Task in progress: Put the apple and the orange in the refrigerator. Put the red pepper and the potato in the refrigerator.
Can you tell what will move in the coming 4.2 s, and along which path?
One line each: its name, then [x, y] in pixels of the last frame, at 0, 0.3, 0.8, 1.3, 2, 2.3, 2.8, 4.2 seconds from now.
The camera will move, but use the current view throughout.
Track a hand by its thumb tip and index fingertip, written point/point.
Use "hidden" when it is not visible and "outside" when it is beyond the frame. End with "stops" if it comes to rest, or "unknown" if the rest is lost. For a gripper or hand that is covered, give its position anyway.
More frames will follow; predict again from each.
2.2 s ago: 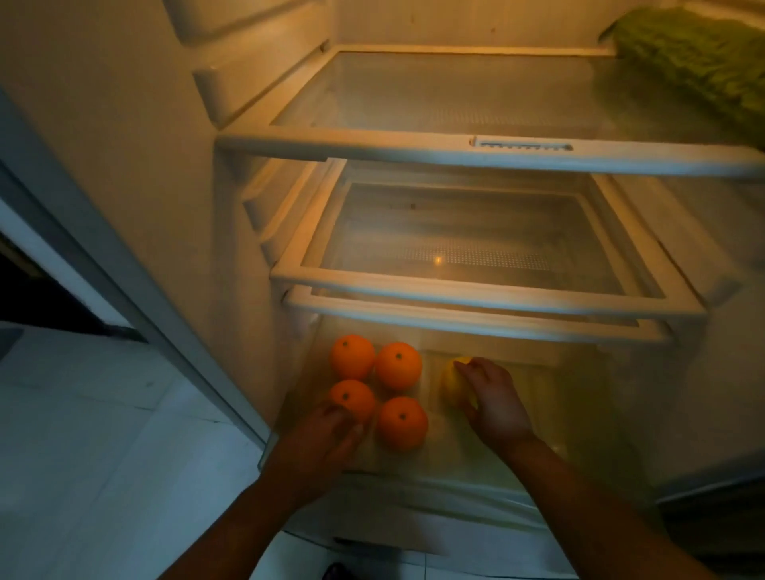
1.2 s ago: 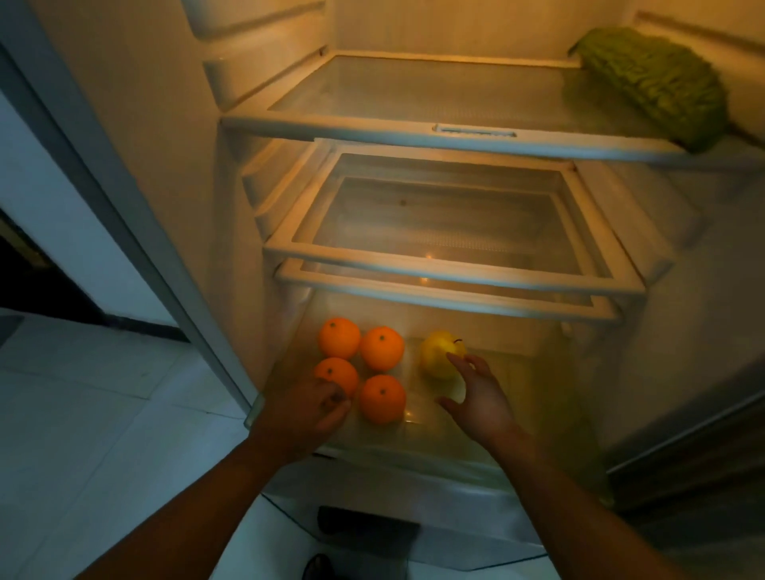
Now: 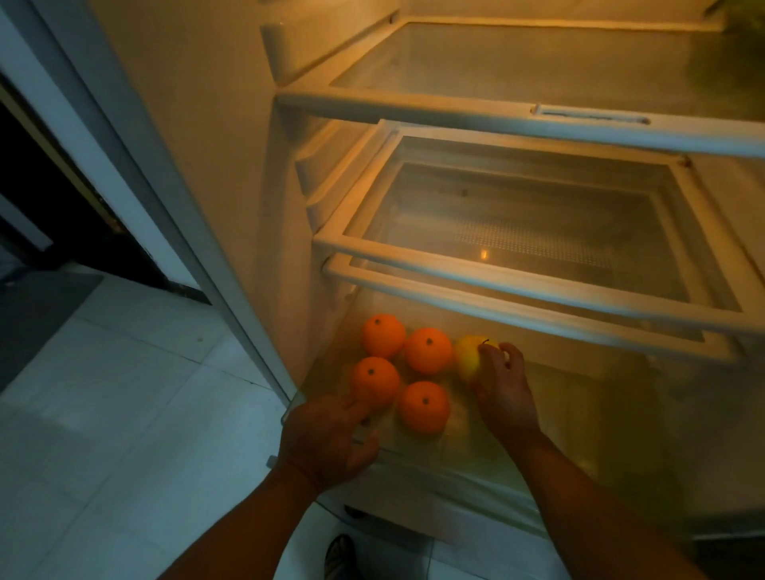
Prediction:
left hand: [379, 430]/[371, 427] [378, 430]/[369, 428] [376, 431]/[370, 419] [375, 434]/[368, 439] outside unknown
right hand: [474, 383]/[480, 351] [474, 389]/[479, 347] [479, 396]/[487, 344] [495, 509]/[530, 455] outside unknown

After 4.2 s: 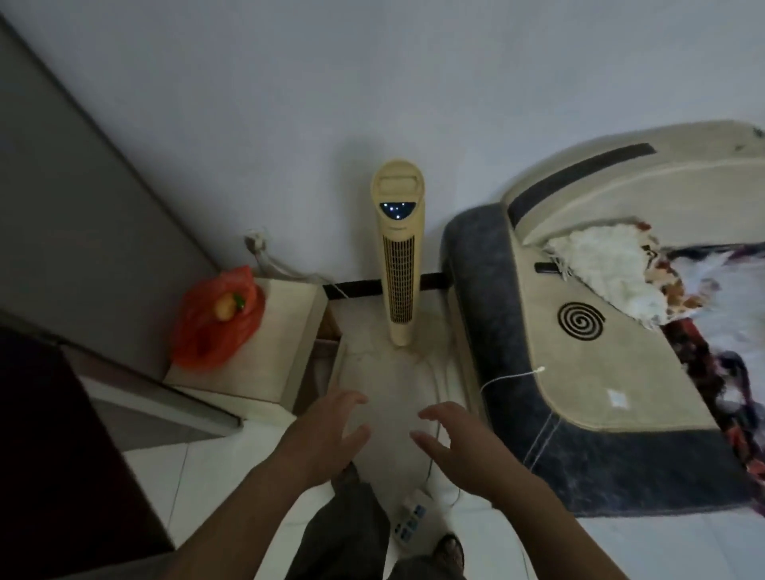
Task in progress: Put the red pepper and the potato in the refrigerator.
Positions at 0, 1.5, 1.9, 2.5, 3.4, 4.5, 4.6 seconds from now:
red bell pepper: hidden hidden hidden [202, 336] [213, 335] [181, 304] [186, 300]
red plastic bag: [215, 321] [215, 321] [215, 321] [221, 319] [228, 319] [200, 303] [200, 303]
left hand: [373, 421]/[370, 392] [193, 310]/[186, 319] [215, 325]/[205, 324] [219, 334]/[190, 326] [232, 339]/[199, 326] [187, 295]/[169, 307] [186, 294]/[177, 304]
right hand: [409, 430]/[413, 406] [208, 293]/[200, 286] [211, 298]/[201, 292] [221, 307]/[205, 306] [237, 297]/[222, 287] [201, 304]/[181, 296] [203, 299]/[183, 291]

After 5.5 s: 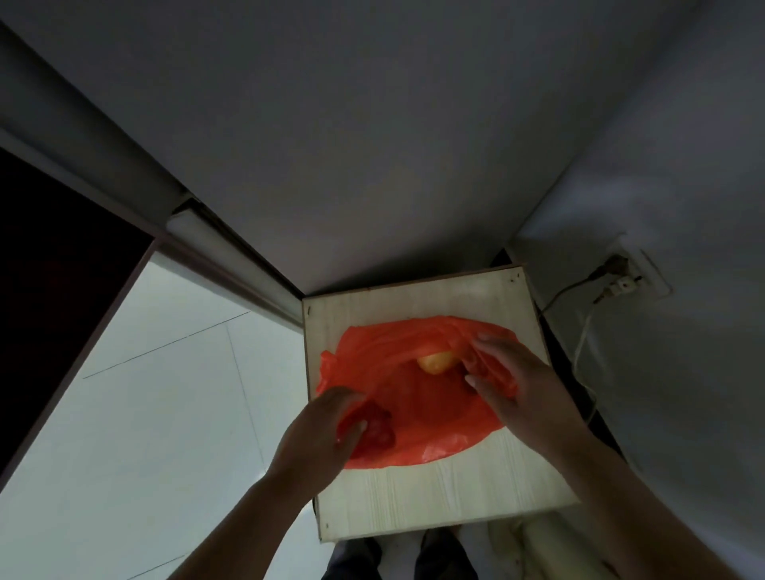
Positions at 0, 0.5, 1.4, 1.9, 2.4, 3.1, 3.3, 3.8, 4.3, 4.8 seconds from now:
red bell pepper: [368, 428] [379, 428] [450, 371] [509, 360] [511, 342] [547, 387] [538, 477] outside hidden hidden
yellow potato: [438, 360] [438, 360] [438, 360] [438, 360] [446, 338] [408, 373] [380, 467] hidden hidden hidden
red plastic bag: [415, 392] [420, 390] [419, 376] stops
left hand: [368, 417]/[369, 390] [398, 457]/[387, 384] [447, 394]/[429, 336] [430, 380]/[445, 347] [439, 370]/[446, 311] [422, 404]/[389, 331] [408, 528]/[360, 393] unknown
right hand: [467, 374]/[470, 334] [474, 384]/[490, 338] [478, 415]/[484, 346] [502, 395]/[531, 335] [502, 371]/[533, 320] [530, 429]/[571, 361] [516, 542]/[577, 430] outside unknown

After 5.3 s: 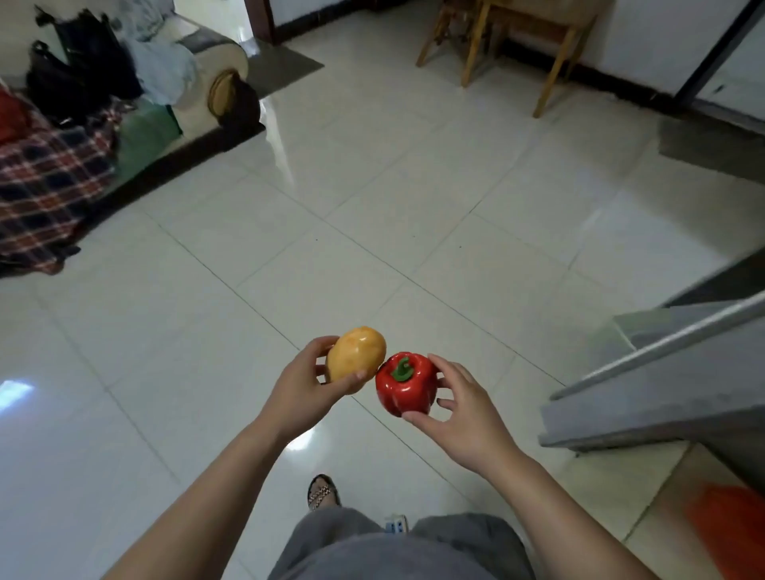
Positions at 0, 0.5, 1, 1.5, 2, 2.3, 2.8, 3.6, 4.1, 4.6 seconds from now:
red bell pepper: [406, 383] [416, 246] [516, 142] [707, 116] outside outside outside outside outside outside
yellow potato: [356, 356] [380, 208] [494, 102] [704, 64] outside outside outside outside outside outside
left hand: [366, 371]/[344, 334] [383, 220]/[375, 199] [496, 116]/[486, 103] [693, 87]/[703, 76] outside outside outside outside outside outside
right hand: [403, 411]/[426, 350] [405, 257]/[438, 227] [507, 148]/[539, 129] [690, 108]/[729, 116] outside outside outside unknown

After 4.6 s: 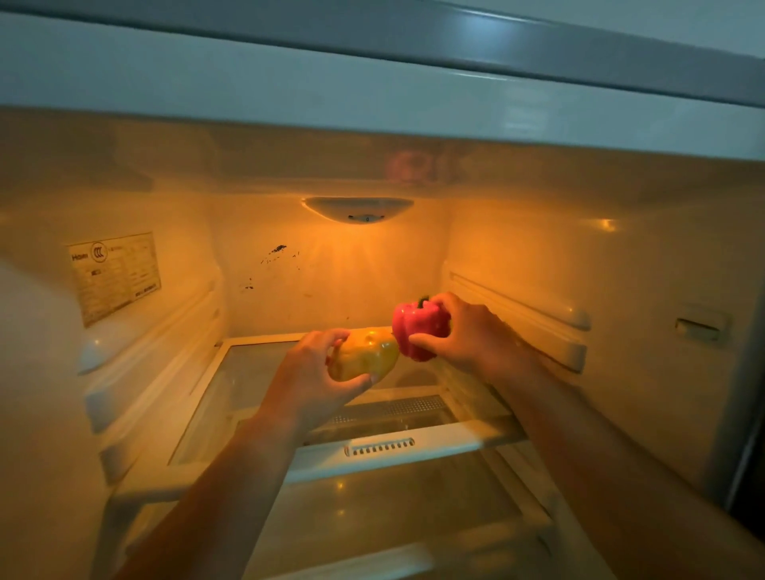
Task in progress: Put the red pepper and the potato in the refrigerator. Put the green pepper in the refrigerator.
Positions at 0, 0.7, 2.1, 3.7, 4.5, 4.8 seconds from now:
yellow potato: [363, 355] [356, 354] [452, 370] [576, 559] hidden hidden
left hand: [377, 377]/[355, 330] [376, 375]/[353, 326] [387, 409]/[374, 370] outside unknown
right hand: [408, 341]/[426, 305] [415, 344]/[407, 298] [440, 389]/[442, 324] unknown

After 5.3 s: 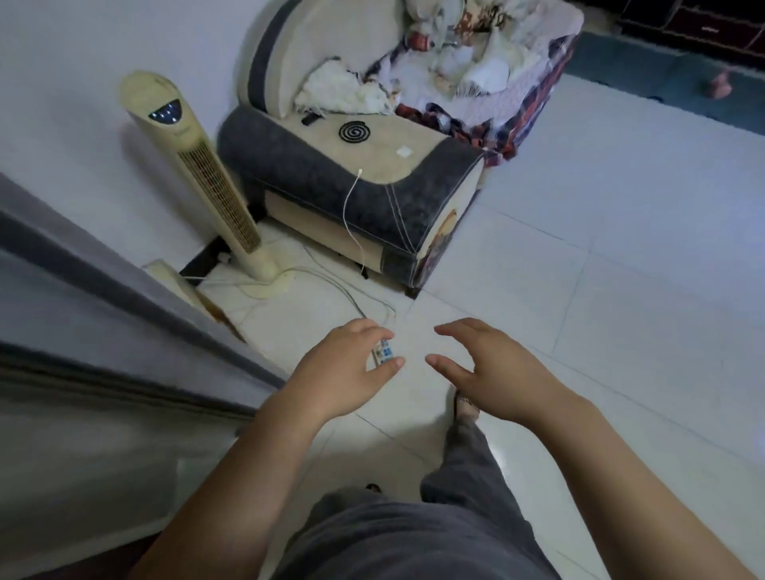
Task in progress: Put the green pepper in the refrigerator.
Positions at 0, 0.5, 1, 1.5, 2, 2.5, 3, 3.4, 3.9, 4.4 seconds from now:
green bell pepper: hidden hidden hidden [86, 314] [86, 314] [86, 314] [95, 324] [87, 325] [29, 295] [29, 314]
red plastic bag: hidden [101, 346] [101, 346] [101, 346] [101, 346] [101, 346] [96, 350] [106, 351] [51, 290] [66, 299]
left hand: [405, 355]/[396, 329] [369, 185]/[350, 183] [235, 178]/[229, 188] [54, 220]/[68, 245] [53, 324]/[57, 330] [140, 317]/[133, 329] [101, 337]/[87, 358] [130, 339]/[111, 360] [47, 298]/[8, 323] [54, 306]/[10, 329]
right hand: [425, 352]/[429, 320] [394, 175]/[380, 166] [244, 142]/[234, 138] [71, 190]/[63, 198] [40, 297]/[37, 307] [134, 297]/[113, 307] [111, 318]/[85, 330] [98, 325]/[80, 331] [53, 290]/[15, 299] [34, 283]/outside

